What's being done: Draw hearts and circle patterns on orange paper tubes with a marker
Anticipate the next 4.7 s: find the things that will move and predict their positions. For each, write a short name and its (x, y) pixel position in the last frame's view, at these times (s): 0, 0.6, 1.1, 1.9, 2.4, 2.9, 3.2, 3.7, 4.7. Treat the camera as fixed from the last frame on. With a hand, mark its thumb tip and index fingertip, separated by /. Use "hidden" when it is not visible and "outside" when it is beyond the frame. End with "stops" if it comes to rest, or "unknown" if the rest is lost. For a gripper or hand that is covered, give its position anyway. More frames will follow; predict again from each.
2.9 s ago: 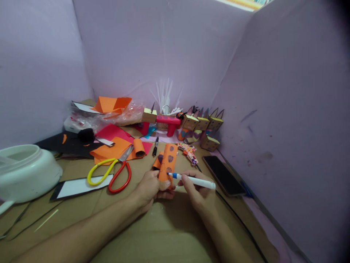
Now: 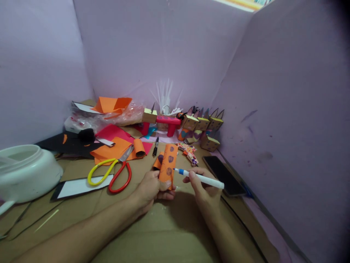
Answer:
white marker with blue band: (200, 178) (195, 180) (194, 179) (196, 178) (195, 179) (200, 178) (205, 172) (187, 149) (182, 159)
left hand: (173, 182)/(172, 180) (173, 182)/(172, 179) (173, 182)/(172, 179) (174, 182)/(172, 179) (175, 184)/(173, 179) (173, 182)/(172, 179) (173, 182)/(171, 179) (172, 183)/(168, 178) (165, 164)/(163, 163)
right hand: (190, 172)/(186, 175) (185, 175)/(183, 177) (185, 175)/(182, 179) (187, 173)/(183, 176) (185, 173)/(182, 176) (191, 172)/(188, 176) (197, 165)/(194, 159) (179, 143)/(180, 141) (166, 164)/(168, 153)

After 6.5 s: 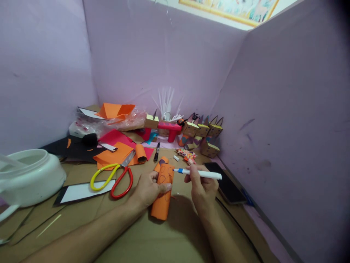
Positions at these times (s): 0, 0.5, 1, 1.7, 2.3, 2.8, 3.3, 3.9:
right hand: (191, 167)/(186, 170) (189, 167)/(184, 172) (193, 162)/(190, 161) (184, 169)/(183, 170) (182, 168)/(180, 173) stops

